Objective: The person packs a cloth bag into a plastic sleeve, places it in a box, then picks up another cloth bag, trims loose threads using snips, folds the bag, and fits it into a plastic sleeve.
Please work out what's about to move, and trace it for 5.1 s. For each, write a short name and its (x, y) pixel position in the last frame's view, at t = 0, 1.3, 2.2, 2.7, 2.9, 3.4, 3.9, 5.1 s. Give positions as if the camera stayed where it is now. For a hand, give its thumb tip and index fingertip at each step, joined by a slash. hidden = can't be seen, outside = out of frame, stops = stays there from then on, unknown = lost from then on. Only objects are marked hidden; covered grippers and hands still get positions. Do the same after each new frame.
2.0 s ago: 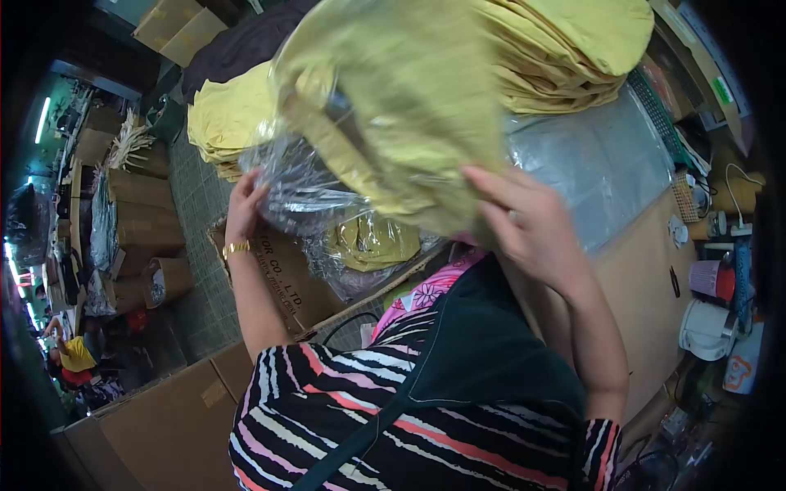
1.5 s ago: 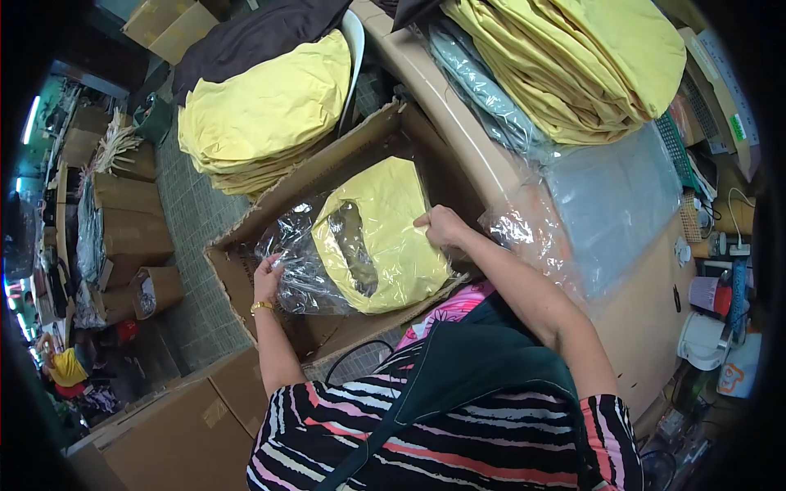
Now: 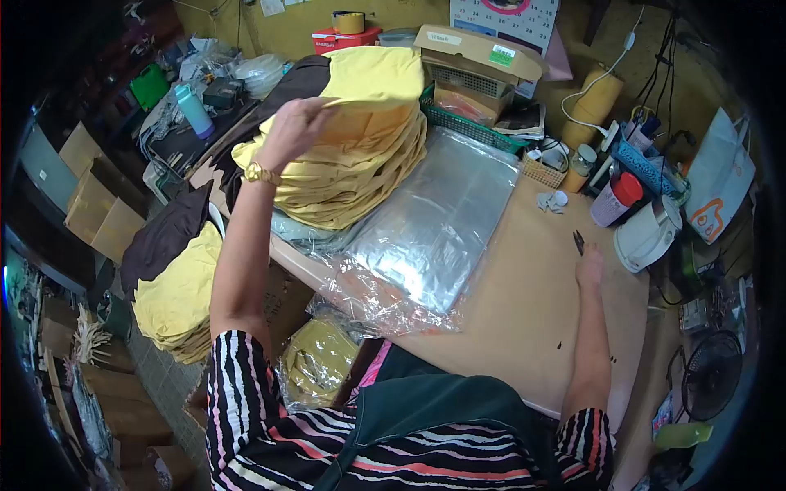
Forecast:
yellow cloth bag with dark brown lining: (350, 80) (504, 306) (504, 301) (523, 304) (523, 312) (524, 320) (529, 319) (513, 302)
black thread snips: (580, 243) (612, 272) (497, 305) (564, 318) (579, 295) (566, 284) (540, 290) (557, 261)
left hand: (332, 111)/(335, 107) (491, 207)/(487, 204) (468, 315)/(474, 306) (530, 356)/(547, 325) (530, 369)/(547, 342) outside/(417, 441) (353, 428)/(357, 404) (483, 212)/(485, 213)
right hand: (582, 248)/(584, 246) (603, 268)/(615, 260) (495, 308)/(513, 297) (554, 323)/(557, 321) (561, 283)/(552, 287) (553, 275)/(545, 277) (528, 288)/(529, 284) (550, 253)/(549, 254)

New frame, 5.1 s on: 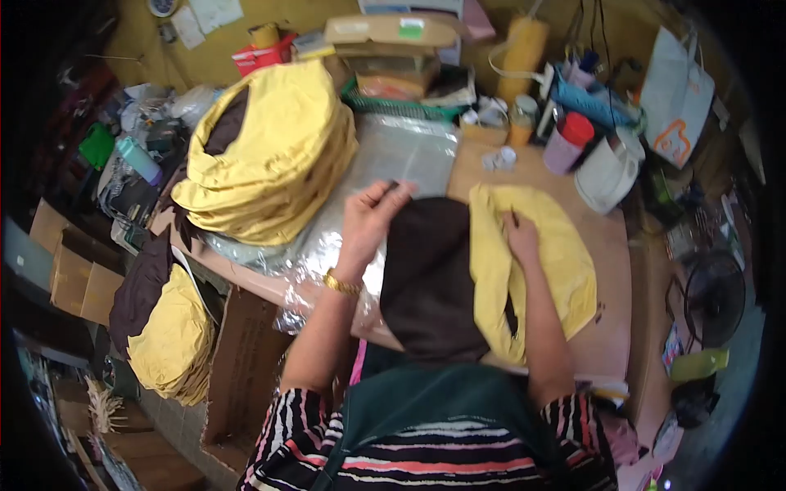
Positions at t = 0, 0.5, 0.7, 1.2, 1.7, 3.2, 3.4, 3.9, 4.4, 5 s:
yellow cloth bag with dark brown lining: (485, 270) (505, 287) (519, 286) (521, 281) (524, 285) (520, 287) (521, 287) (520, 291) (517, 287) (523, 286)
black thread snips: (515, 220) (534, 216) (475, 223) (496, 243) (479, 238) (491, 242) (493, 246) (497, 245) (533, 218) (568, 205)
left hand: (406, 192)/(411, 192) (401, 205)/(408, 207) (444, 235)/(452, 234) (457, 243)/(457, 227) (441, 222)/(452, 229) (460, 244)/(444, 211) (465, 250)/(448, 212) (459, 237)/(448, 218) (443, 256)/(437, 252) (456, 262)/(449, 250)
right hand: (505, 214)/(505, 214) (519, 216)/(519, 212) (455, 235)/(452, 230) (468, 235)/(476, 243) (484, 252)/(488, 228) (479, 252)/(487, 234) (479, 253)/(490, 240) (471, 249)/(479, 250) (508, 214)/(512, 226) (543, 193)/(542, 205)

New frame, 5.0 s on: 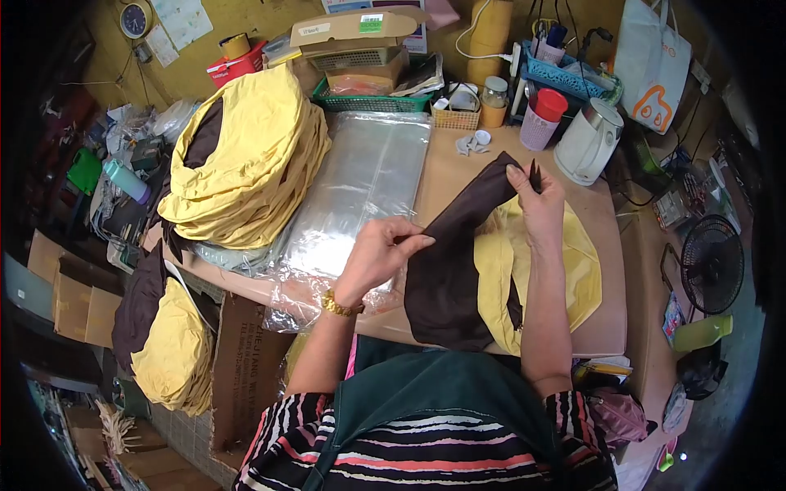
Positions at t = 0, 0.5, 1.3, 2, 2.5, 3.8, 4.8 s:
yellow cloth bag with dark brown lining: (497, 264) (490, 257) (493, 258) (502, 253) (507, 254) (524, 246) (517, 245)
black thread snips: (536, 177) (541, 172) (431, 220) (530, 215) (446, 213) (448, 228) (486, 224)
left hand: (427, 246)/(420, 235) (386, 209)/(397, 217) (395, 224)/(401, 230) (383, 211)/(379, 207) (396, 240)/(387, 253) (442, 269)/(435, 275) (414, 241)/(424, 248)
right hand: (508, 167)/(509, 179) (516, 161)/(514, 171) (440, 230)/(449, 223) (521, 213)/(533, 208) (441, 213)/(450, 208) (439, 237)/(436, 234) (463, 219)/(470, 225)

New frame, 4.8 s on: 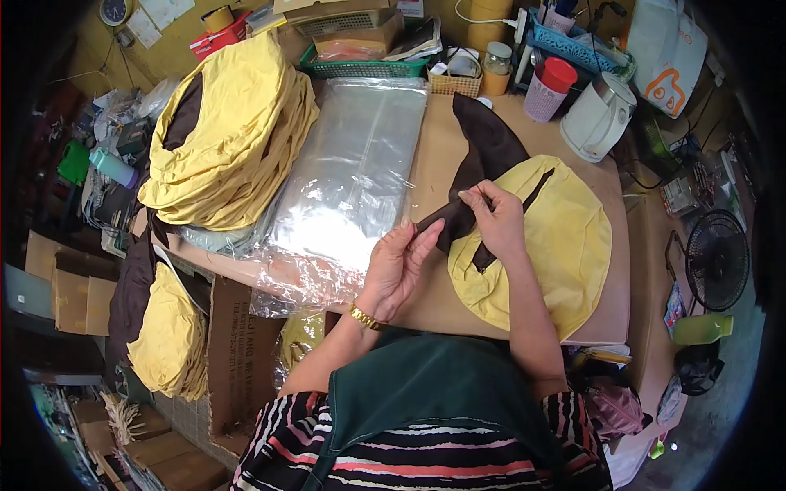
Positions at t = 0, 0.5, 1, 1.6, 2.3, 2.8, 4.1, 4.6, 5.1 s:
yellow cloth bag with dark brown lining: (522, 227) (522, 224) (519, 227) (510, 221) (487, 214) outside (402, 219) (399, 222) (439, 219)
black thread snips: (488, 201) (439, 231) (423, 234) (486, 227) (515, 162) (528, 129) stops
left hand: (406, 219)/(418, 227) (402, 220)/(417, 222) (403, 226)/(416, 229) (241, 220)/(256, 225) (378, 231)/(395, 206) unknown
right hand: (463, 196)/(470, 202) (444, 239)/(451, 220) (437, 245)/(444, 245) (472, 234)/(483, 210) (491, 120)/(496, 110) unknown

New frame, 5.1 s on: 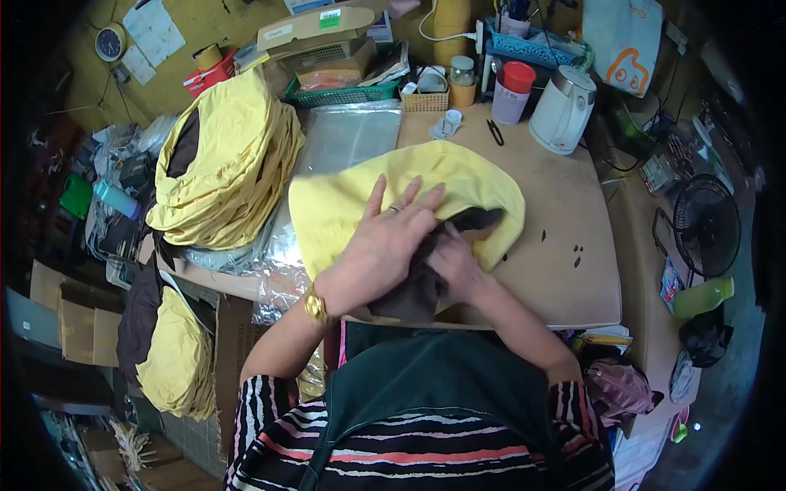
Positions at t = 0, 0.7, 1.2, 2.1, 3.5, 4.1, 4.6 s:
yellow cloth bag with dark brown lining: (405, 215) (405, 196) (405, 289) (416, 211) (414, 228) (413, 228) (418, 218)
left hand: (413, 235)/(421, 222) (348, 211)/(345, 211) (321, 275)/(338, 247) (381, 275)/(386, 241) (462, 252)/(463, 266) (469, 249)/(472, 264) (480, 259)/(476, 249)
right hand: (418, 276)/(414, 250) (420, 165)/(417, 148) (508, 318)/(502, 302) (485, 239)/(469, 230) (474, 263)/(477, 252) (487, 252)/(486, 256) (485, 241)/(485, 244)

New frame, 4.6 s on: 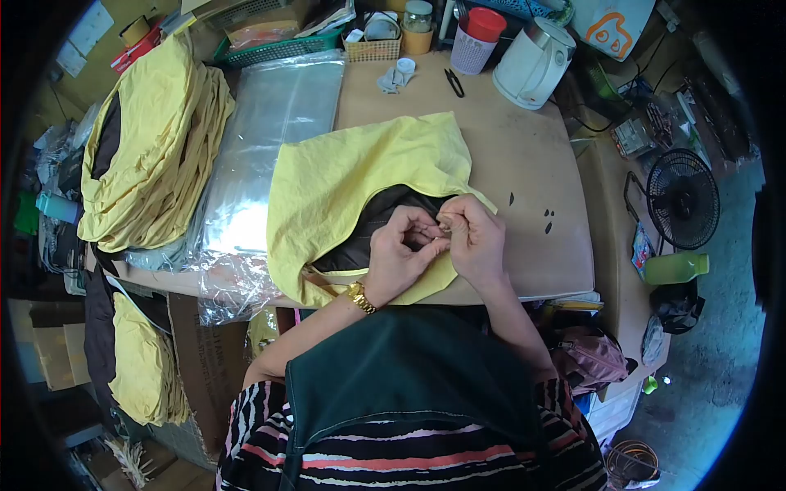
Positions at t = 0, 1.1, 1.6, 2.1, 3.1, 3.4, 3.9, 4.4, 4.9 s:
yellow cloth bag with dark brown lining: (366, 190) (367, 182) (366, 179) (363, 177) (361, 175) (361, 174) (344, 186) stops
black thread snips: (454, 83) (484, 98) (443, 221) (430, 216) (437, 215) (458, 215) (426, 221) (424, 224) (478, 210)
left hand: (444, 237)/(438, 225) (405, 198)/(409, 209) (405, 199)/(408, 211) (407, 202)/(409, 211) (406, 199)/(408, 212) (409, 206)/(408, 215) (376, 202)/(392, 204) (392, 212)/(393, 224) (425, 238)/(422, 211)
right hand: (449, 216)/(450, 219) (483, 100)/(481, 91) (443, 231)/(448, 213) (432, 222)/(436, 209) (431, 223)/(442, 212) (455, 218)/(466, 213) (422, 229)/(430, 208) (422, 230)/(430, 217) (459, 201)/(458, 202)

